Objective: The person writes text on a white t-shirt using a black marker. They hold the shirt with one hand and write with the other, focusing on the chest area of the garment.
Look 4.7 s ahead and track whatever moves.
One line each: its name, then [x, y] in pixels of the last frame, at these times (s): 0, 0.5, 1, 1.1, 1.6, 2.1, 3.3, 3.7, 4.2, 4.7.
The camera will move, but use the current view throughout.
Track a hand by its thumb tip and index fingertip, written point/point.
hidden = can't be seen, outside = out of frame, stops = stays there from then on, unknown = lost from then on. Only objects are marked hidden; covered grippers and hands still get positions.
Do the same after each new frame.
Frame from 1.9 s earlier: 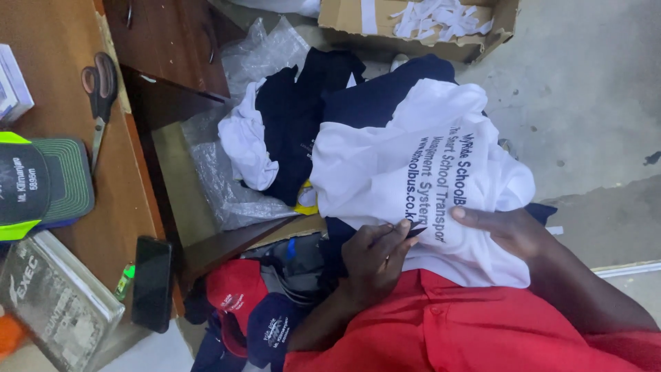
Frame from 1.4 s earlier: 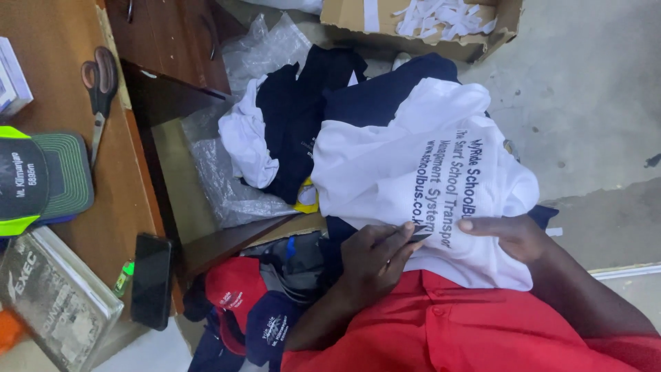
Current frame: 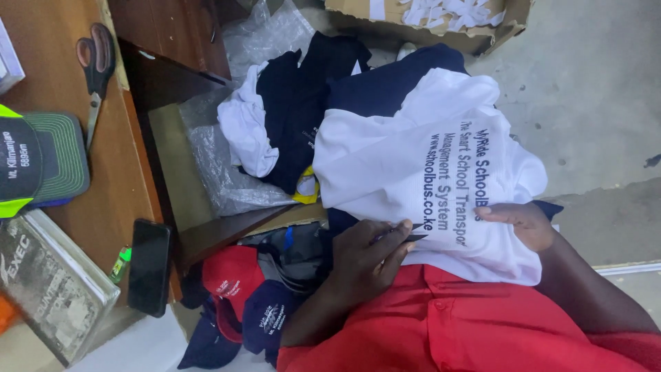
right hand: [490, 230]/[478, 211] [478, 219]/[461, 194] [502, 237]/[484, 222] [476, 225]/[447, 196] [479, 226]/[452, 202] [480, 224]/[452, 201] [487, 233]/[463, 213] [476, 229]/[449, 195] [476, 229]/[445, 192] [476, 232]/[448, 189]

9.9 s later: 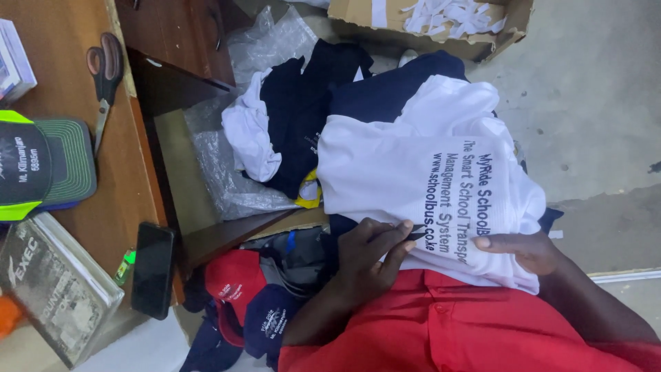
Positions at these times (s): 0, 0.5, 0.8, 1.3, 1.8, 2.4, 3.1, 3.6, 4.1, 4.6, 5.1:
small black-tipped purple tool (marker or thread snips): [413, 235] [413, 235] [414, 235] [412, 235] [413, 236] [413, 235] [411, 227] [416, 219] [426, 218] stops
left hand: [410, 240]/[407, 222] [410, 241]/[408, 222] [411, 242]/[410, 223] [410, 241]/[408, 223] [409, 242]/[409, 224] [412, 241]/[411, 223] [409, 233]/[406, 217] [433, 224]/[419, 203] [431, 228]/[424, 203] [432, 230]/[431, 205] [420, 226]/[426, 209]
right hand: [473, 245]/[446, 201] [475, 245]/[451, 195] [476, 245]/[448, 202] [476, 245]/[448, 200] [475, 246]/[450, 200] [474, 247]/[447, 200] [478, 230]/[465, 185] [459, 196]/[458, 179] [454, 205]/[450, 186] [450, 211]/[453, 187] [457, 194]/[434, 190]

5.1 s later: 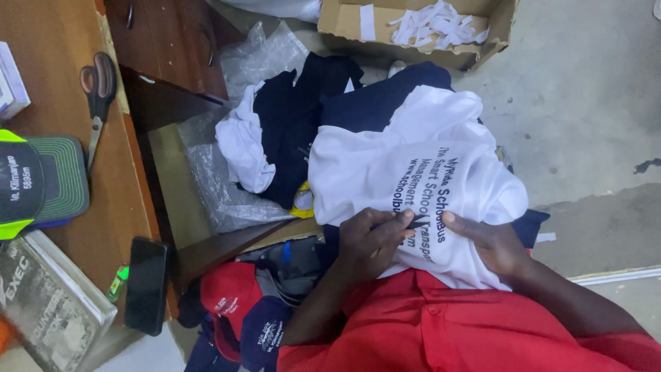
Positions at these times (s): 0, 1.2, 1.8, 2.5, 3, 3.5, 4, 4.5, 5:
small black-tipped purple tool (marker or thread snips): [413, 224] [415, 238] [415, 240] [419, 234] [425, 255] [428, 244] [429, 245] [431, 241] [427, 246]
left hand: [408, 232]/[412, 216] [411, 245]/[417, 228] [410, 248]/[419, 230] [411, 238]/[421, 228] [430, 263]/[429, 234] [427, 251]/[425, 228] [426, 251]/[426, 230] [422, 250]/[431, 235] [425, 252]/[424, 232]
right hand: [441, 200]/[420, 197] [426, 213]/[428, 185] [426, 215]/[425, 188] [430, 217]/[431, 192] [456, 205]/[449, 181] [453, 206]/[447, 184] [451, 205]/[447, 190] [435, 201]/[439, 187] [454, 201]/[458, 192]

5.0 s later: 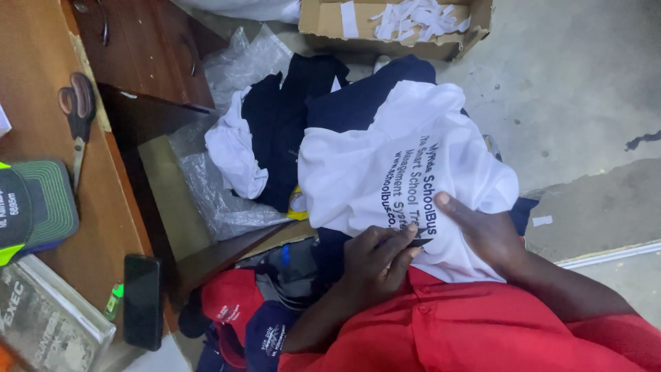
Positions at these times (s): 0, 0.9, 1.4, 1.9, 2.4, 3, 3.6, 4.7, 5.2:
left hand: [415, 247]/[411, 228] [416, 247]/[414, 227] [414, 248]/[420, 237] [412, 252]/[417, 235] [414, 252]/[418, 234] [411, 247]/[421, 238] [417, 247]/[418, 221] [414, 247]/[419, 224] [410, 244]/[419, 230]
right hand: [439, 195]/[445, 185] [440, 195]/[440, 176] [428, 199]/[440, 182] [426, 194]/[438, 178] [423, 196]/[434, 177] [425, 195]/[431, 176] [415, 208]/[427, 181] [422, 207]/[429, 187] [421, 206]/[429, 188]

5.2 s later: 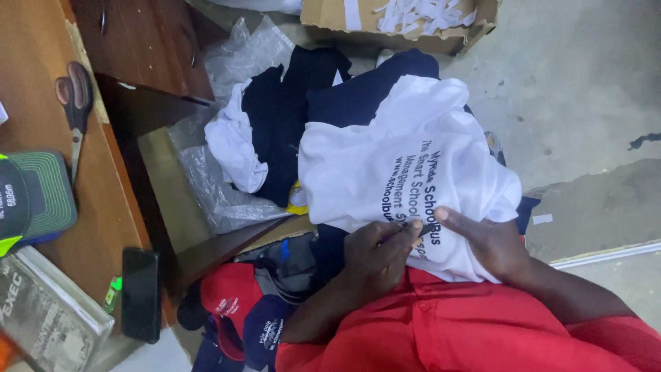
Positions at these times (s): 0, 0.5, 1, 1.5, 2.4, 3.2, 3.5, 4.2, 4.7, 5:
small black-tipped purple tool (marker or thread snips): [422, 229] [417, 230] [413, 232] [412, 234] [407, 232] [408, 231] [408, 232] [410, 233] [413, 226] [412, 226]
left hand: [410, 243]/[419, 229] [405, 238]/[413, 221] [412, 243]/[413, 220] [408, 244]/[412, 221] [405, 242]/[409, 218] [404, 241]/[410, 217] [405, 240]/[412, 216] [405, 240]/[413, 216] [398, 237]/[410, 222] [404, 237]/[410, 221]
right hand: [421, 204]/[430, 186] [429, 208]/[432, 192] [424, 203]/[423, 185] [418, 204]/[415, 186] [420, 214]/[420, 195] [414, 214]/[418, 202] [415, 214]/[420, 203] [413, 211]/[418, 196] [418, 216]/[417, 200] [416, 214]/[412, 200]

